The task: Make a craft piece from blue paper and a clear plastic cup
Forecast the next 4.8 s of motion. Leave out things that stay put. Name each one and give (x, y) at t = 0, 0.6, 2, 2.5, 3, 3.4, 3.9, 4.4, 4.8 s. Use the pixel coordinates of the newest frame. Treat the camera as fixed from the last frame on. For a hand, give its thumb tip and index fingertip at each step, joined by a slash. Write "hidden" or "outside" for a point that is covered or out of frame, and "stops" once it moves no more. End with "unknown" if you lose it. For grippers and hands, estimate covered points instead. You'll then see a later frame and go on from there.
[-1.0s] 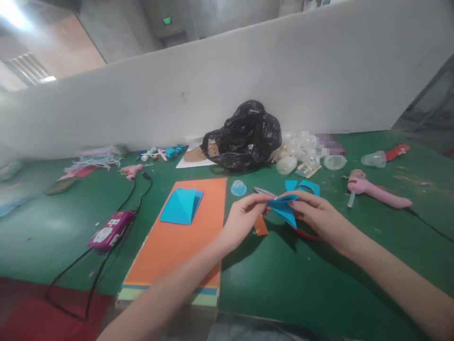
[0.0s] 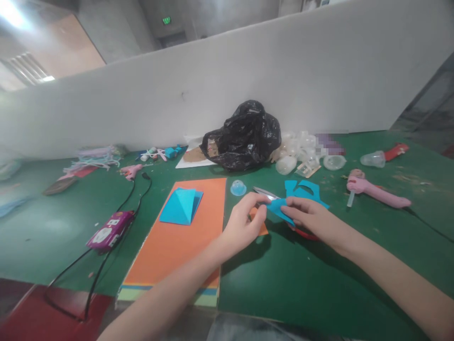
small folded blue paper: (279, 209) (279, 211) (274, 209) (273, 211) (271, 214) (271, 216) (271, 217) (272, 217) (272, 220)
left hand: (269, 206)/(275, 205) (277, 207)/(280, 206) (273, 202)/(273, 211) (273, 202)/(274, 210) (272, 204)/(269, 216) (274, 204)/(275, 213) (274, 205)/(274, 214) (275, 206)/(272, 215) (277, 208)/(271, 219)
right hand: (282, 206)/(288, 217) (280, 210)/(288, 220) (281, 211)/(293, 227) (281, 212)/(289, 229) (278, 221)/(289, 236) (278, 222)/(288, 236) (279, 220)/(289, 235) (278, 221)/(289, 236) (278, 224)/(289, 239)

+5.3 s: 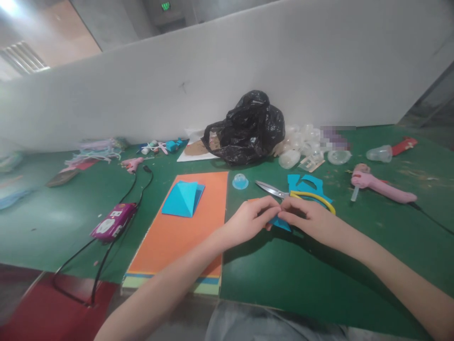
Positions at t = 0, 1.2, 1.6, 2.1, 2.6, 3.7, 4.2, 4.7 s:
small folded blue paper: (280, 223) (279, 222) (280, 224) (267, 197) (280, 211) (259, 186) (250, 175) (250, 171)
scissors with red and yellow handles: (293, 198) (293, 198) (293, 198) (293, 198) (293, 198) (293, 198) (322, 177) (293, 198)
left hand: (283, 209)/(280, 219) (281, 208)/(276, 218) (283, 210)/(275, 222) (263, 191)/(257, 204) (279, 204)/(273, 215) (263, 191)/(260, 194) (258, 180)/(255, 181) (257, 179)/(253, 180)
right hand: (280, 212)/(290, 222) (280, 211)/(289, 221) (283, 209)/(289, 220) (334, 169)/(336, 182) (284, 205)/(293, 217) (298, 205)/(312, 208) (302, 182)/(313, 185) (285, 209)/(298, 209)

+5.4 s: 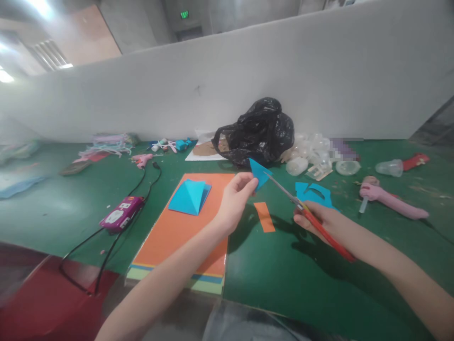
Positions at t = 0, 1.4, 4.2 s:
small folded blue paper: (259, 174) (270, 180) (274, 184)
scissors with red and yellow handles: (302, 207) (299, 212) (301, 217)
left hand: (264, 178)/(259, 181) (273, 186)/(267, 192) (278, 193)/(270, 198)
right hand: (292, 215)/(306, 222) (291, 224)/(306, 230) (299, 230)/(301, 233)

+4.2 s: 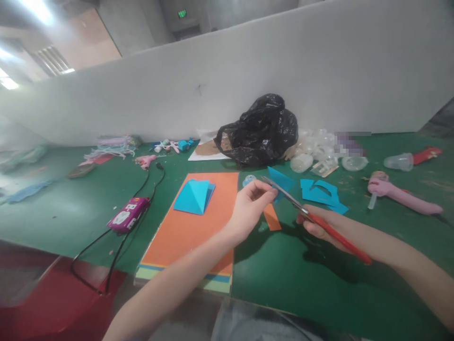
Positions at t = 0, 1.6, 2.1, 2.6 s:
small folded blue paper: (279, 182) (265, 187) (265, 186) (263, 183)

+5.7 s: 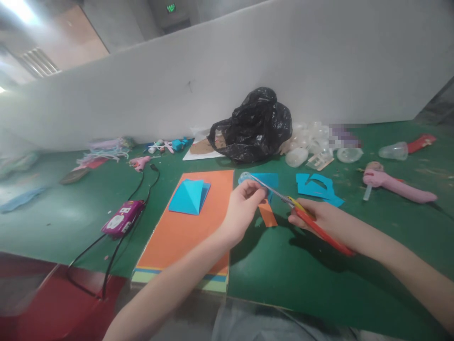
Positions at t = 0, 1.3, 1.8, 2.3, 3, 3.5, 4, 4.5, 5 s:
left hand: (273, 191)/(268, 194) (270, 186)/(269, 192) (272, 184)/(265, 196) (275, 188)/(270, 195) (271, 184)/(266, 195) (274, 188)/(272, 195) (279, 192)/(276, 198) stops

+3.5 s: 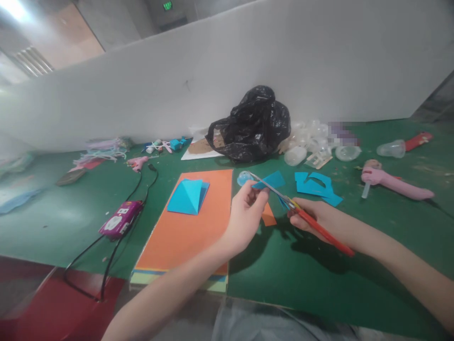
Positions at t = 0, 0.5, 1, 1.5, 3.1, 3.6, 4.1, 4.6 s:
small folded blue paper: (271, 181) (274, 183) (271, 183) (271, 184) (261, 177) (274, 175) (292, 186) (295, 190)
scissors with red and yellow handles: (298, 207) (301, 210) (299, 209) (297, 209) (318, 184) stops
left hand: (274, 187)/(271, 195) (278, 191)/(275, 197) (277, 192)/(276, 197) (278, 192)/(275, 197) (264, 183)/(266, 173) (281, 181)/(282, 171) (299, 189)/(289, 191) (296, 185)/(289, 190)
right hand: (286, 221)/(299, 222) (292, 226)/(299, 225) (290, 226)/(296, 224) (286, 222)/(300, 225) (322, 187)/(332, 184) (305, 189)/(305, 190) (296, 191)/(299, 195) (297, 193)/(293, 186)

